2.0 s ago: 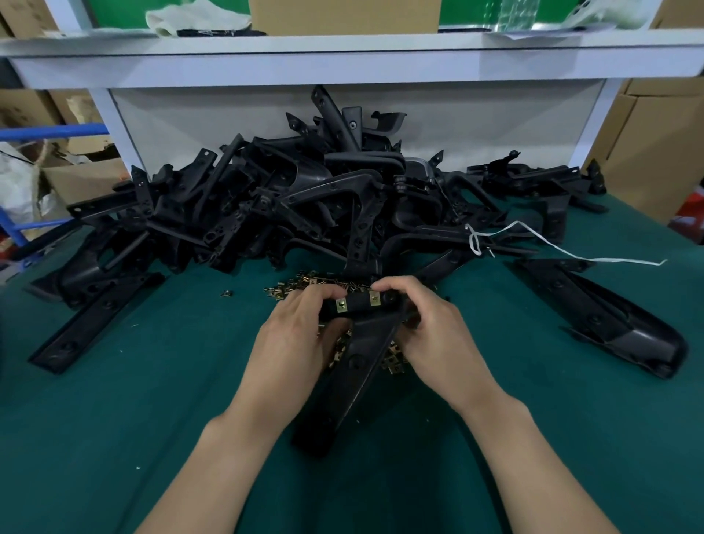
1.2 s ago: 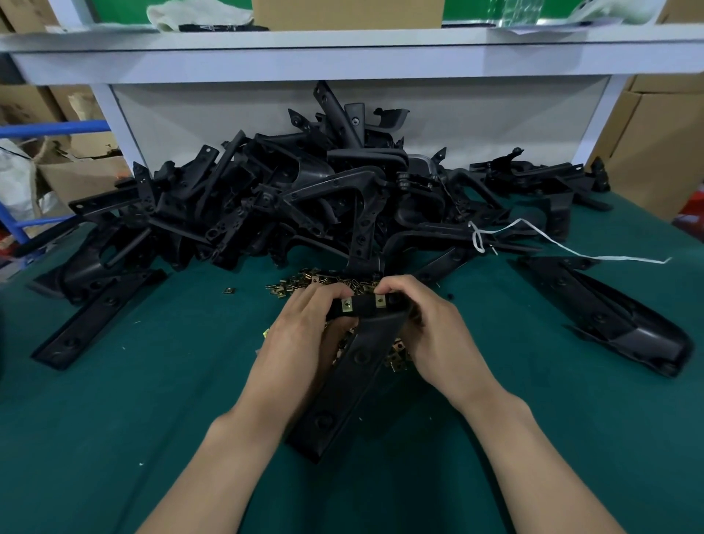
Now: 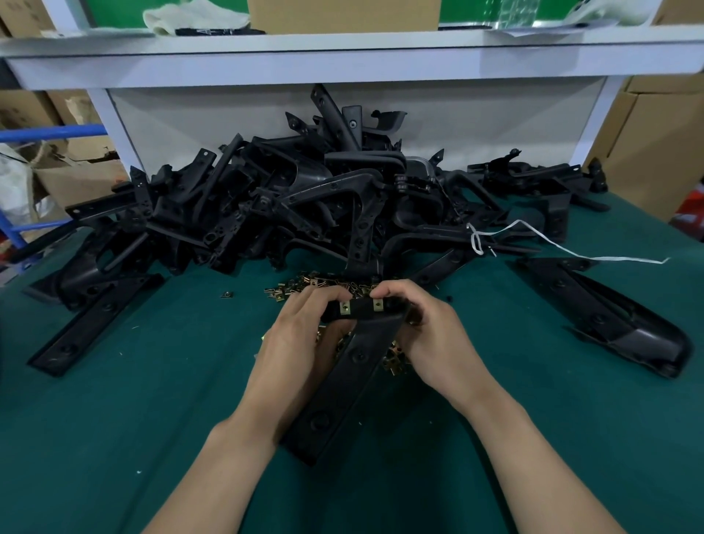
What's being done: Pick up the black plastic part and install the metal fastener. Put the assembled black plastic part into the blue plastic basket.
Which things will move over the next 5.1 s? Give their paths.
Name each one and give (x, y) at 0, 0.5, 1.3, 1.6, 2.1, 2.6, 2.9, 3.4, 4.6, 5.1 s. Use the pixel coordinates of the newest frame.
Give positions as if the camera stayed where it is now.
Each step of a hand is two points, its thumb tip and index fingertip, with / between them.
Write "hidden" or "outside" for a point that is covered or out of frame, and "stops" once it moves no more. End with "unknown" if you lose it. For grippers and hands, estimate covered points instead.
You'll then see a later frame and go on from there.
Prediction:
black plastic bracket with two brass clips: (349, 369) (350, 367) (354, 364) (350, 366) (339, 269) (336, 271) (329, 262) (364, 383) hidden hidden
left hand: (334, 333)/(348, 294) (347, 329)/(347, 288) (341, 321)/(343, 291) (355, 333)/(350, 293) (342, 295)/(364, 320) (335, 296)/(363, 317) (325, 295)/(345, 313) (340, 347)/(354, 330) outside (480, 377)/(473, 336)
right hand: (382, 323)/(371, 295) (374, 320)/(372, 289) (368, 321)/(368, 283) (374, 319)/(368, 291) (385, 277)/(361, 304) (398, 272)/(356, 309) (409, 267)/(367, 285) (403, 297)/(378, 297) unknown

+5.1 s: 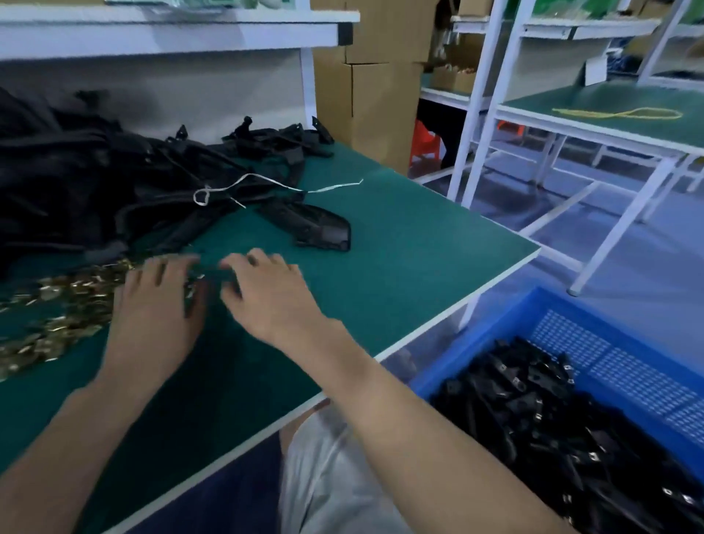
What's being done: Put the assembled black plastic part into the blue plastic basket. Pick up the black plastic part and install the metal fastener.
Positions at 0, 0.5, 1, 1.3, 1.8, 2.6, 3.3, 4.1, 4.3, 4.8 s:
black angled plastic bracket: outside outside outside outside outside outside (79, 263) (80, 277) (84, 280) (120, 275)
heap of brass clip fasteners: (72, 308) (80, 293) (39, 272) outside stops
left hand: (199, 293)/(185, 266) (76, 307)/(12, 301) (71, 293)/(61, 277) outside outside outside outside (37, 294)/(27, 259) (33, 289)/(36, 259) (83, 318)/(58, 295)
right hand: (225, 282)/(226, 263) (108, 294)/(129, 257) (92, 302)/(103, 274) (101, 294)/(97, 281) (106, 290)/(98, 282) (105, 225)/(97, 221) (149, 225)/(135, 223) (132, 245)/(145, 269) (138, 252)/(170, 287) (162, 249)/(178, 284)

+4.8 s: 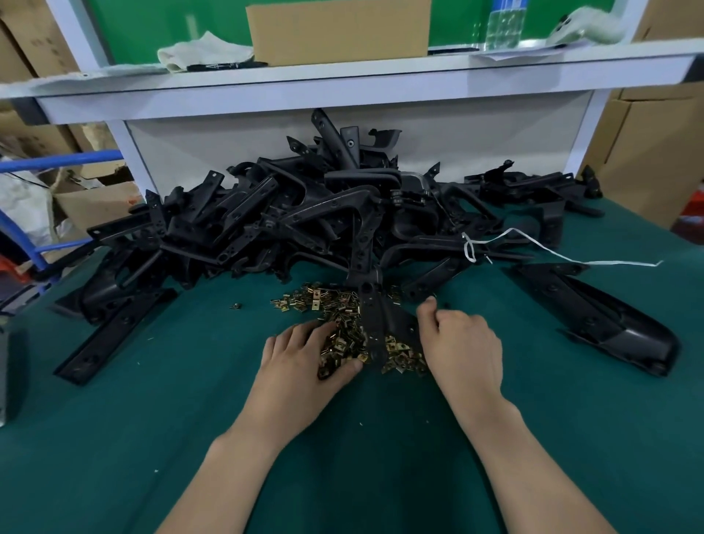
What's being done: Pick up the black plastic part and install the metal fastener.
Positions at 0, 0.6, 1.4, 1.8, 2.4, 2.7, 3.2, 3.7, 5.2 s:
black angled plastic bracket: (396, 324) (393, 325) (393, 324) (393, 324) (425, 309) (418, 313) (398, 323) (396, 324) (392, 328)
small brass clip fastener: hidden hidden hidden hidden (305, 297) (314, 302) (329, 302) (330, 301) (347, 308)
left hand: (358, 358)/(333, 317) (338, 334)/(327, 332) (326, 321)/(325, 331) (317, 313)/(324, 334) (300, 304)/(308, 296) (312, 303)/(312, 304) (320, 303)/(332, 291) (323, 306)/(333, 287) (342, 315)/(349, 299)
right hand: (432, 303)/(440, 349) (430, 303)/(438, 353) (428, 302)/(437, 352) (427, 301)/(438, 351) (449, 297)/(456, 348) (440, 295)/(442, 346) (426, 300)/(441, 348) (424, 299)/(441, 348) (421, 301)/(434, 349)

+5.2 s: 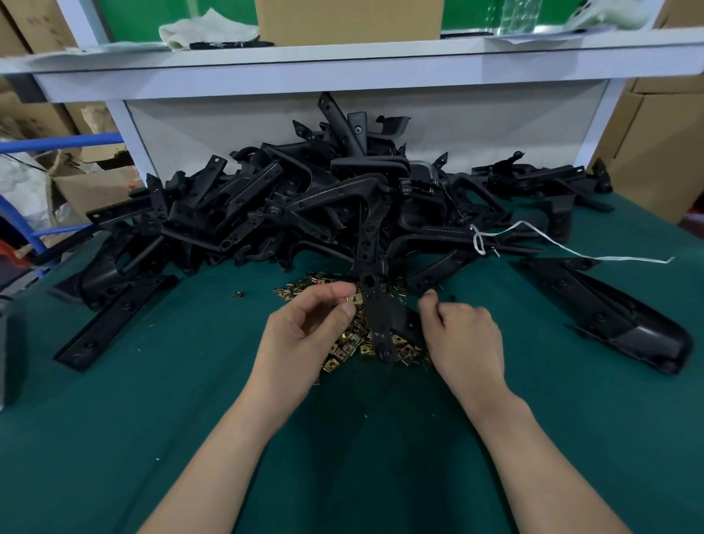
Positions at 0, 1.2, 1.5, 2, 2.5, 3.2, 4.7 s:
black angled plastic bracket: (399, 319) (395, 319) (392, 319) (377, 312) (369, 320) stops
small brass clip fastener: (355, 298) (354, 300) (354, 302) (335, 304) (314, 318) stops
left hand: (350, 306)/(357, 289) (349, 305)/(355, 292) (348, 307)/(352, 291) (342, 305)/(354, 293) (348, 303)/(345, 324) (346, 302)/(341, 327) (344, 305)/(339, 335)
right hand: (429, 293)/(441, 342) (425, 296)/(439, 345) (421, 297)/(434, 343) (416, 301)/(424, 345) (402, 299)/(412, 344) (400, 300)/(408, 344) (398, 303)/(408, 346)

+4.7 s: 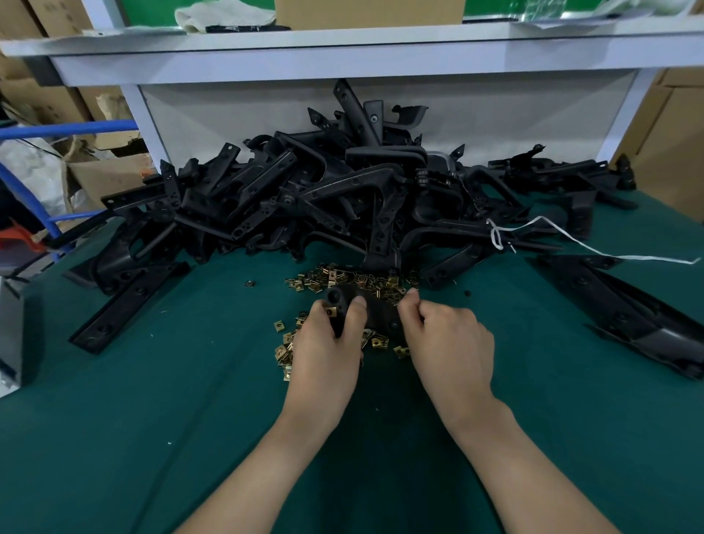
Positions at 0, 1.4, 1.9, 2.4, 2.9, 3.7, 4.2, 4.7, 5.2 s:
black angled plastic bracket: (381, 315) (389, 350) (388, 351) (388, 351) (387, 351) (385, 352) (382, 355) (421, 369) (442, 366)
small brass clip fastener: (331, 312) (356, 280) (356, 282) (359, 283) (360, 284) (358, 285) (360, 288) (385, 300) (400, 309)
left hand: (357, 297)/(351, 327) (380, 303)/(362, 269) (375, 299)/(359, 276) (376, 299)/(364, 278) (377, 298)/(367, 282) (375, 297)/(357, 269) (373, 300)/(366, 286) (378, 300)/(387, 298) (360, 337)/(344, 309)
right hand: (412, 297)/(422, 340) (381, 295)/(374, 270) (379, 292)/(368, 270) (377, 294)/(369, 271) (377, 293)/(368, 271) (376, 296)/(369, 273) (373, 299)/(367, 277) (398, 278)/(373, 275) (412, 282)/(388, 281)

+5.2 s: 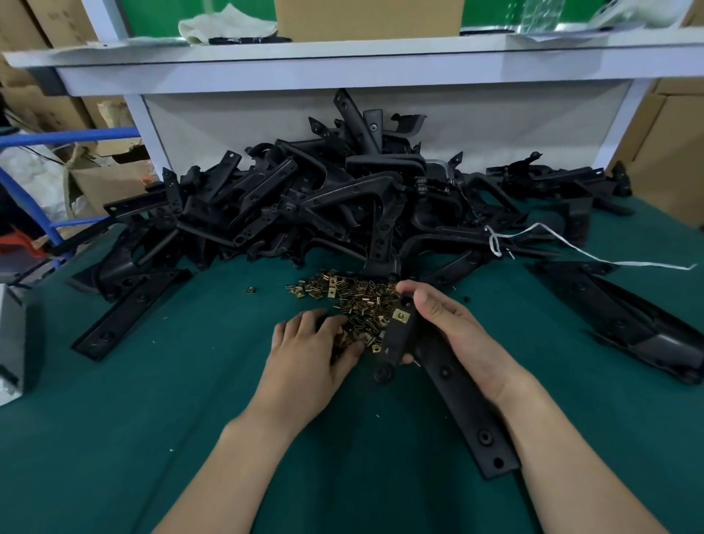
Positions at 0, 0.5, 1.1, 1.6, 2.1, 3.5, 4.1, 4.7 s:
black angled plastic bracket: (442, 372) (444, 370) (448, 365) (452, 362) (451, 360) (451, 353) (451, 353) (445, 355)
small brass clip fastener: (400, 316) (400, 316) (409, 308) (415, 304) (416, 298) (420, 289) (420, 291) (414, 293)
small brass clip fastener: hidden hidden (337, 300) (363, 299) (360, 295) (382, 317) stops
left hand: (361, 343)/(344, 315) (349, 322)/(347, 317) (341, 311)/(336, 292) (360, 300)/(367, 292) (349, 296)/(369, 282) (371, 315)/(387, 303) (378, 318)/(394, 303) (401, 328)/(396, 298)
right hand: (412, 289)/(388, 288) (415, 289)/(390, 291) (426, 281)/(402, 282) (430, 274)/(405, 275) (434, 270)/(402, 271) (438, 265)/(409, 266) (435, 267)/(408, 269) (428, 269)/(407, 271)

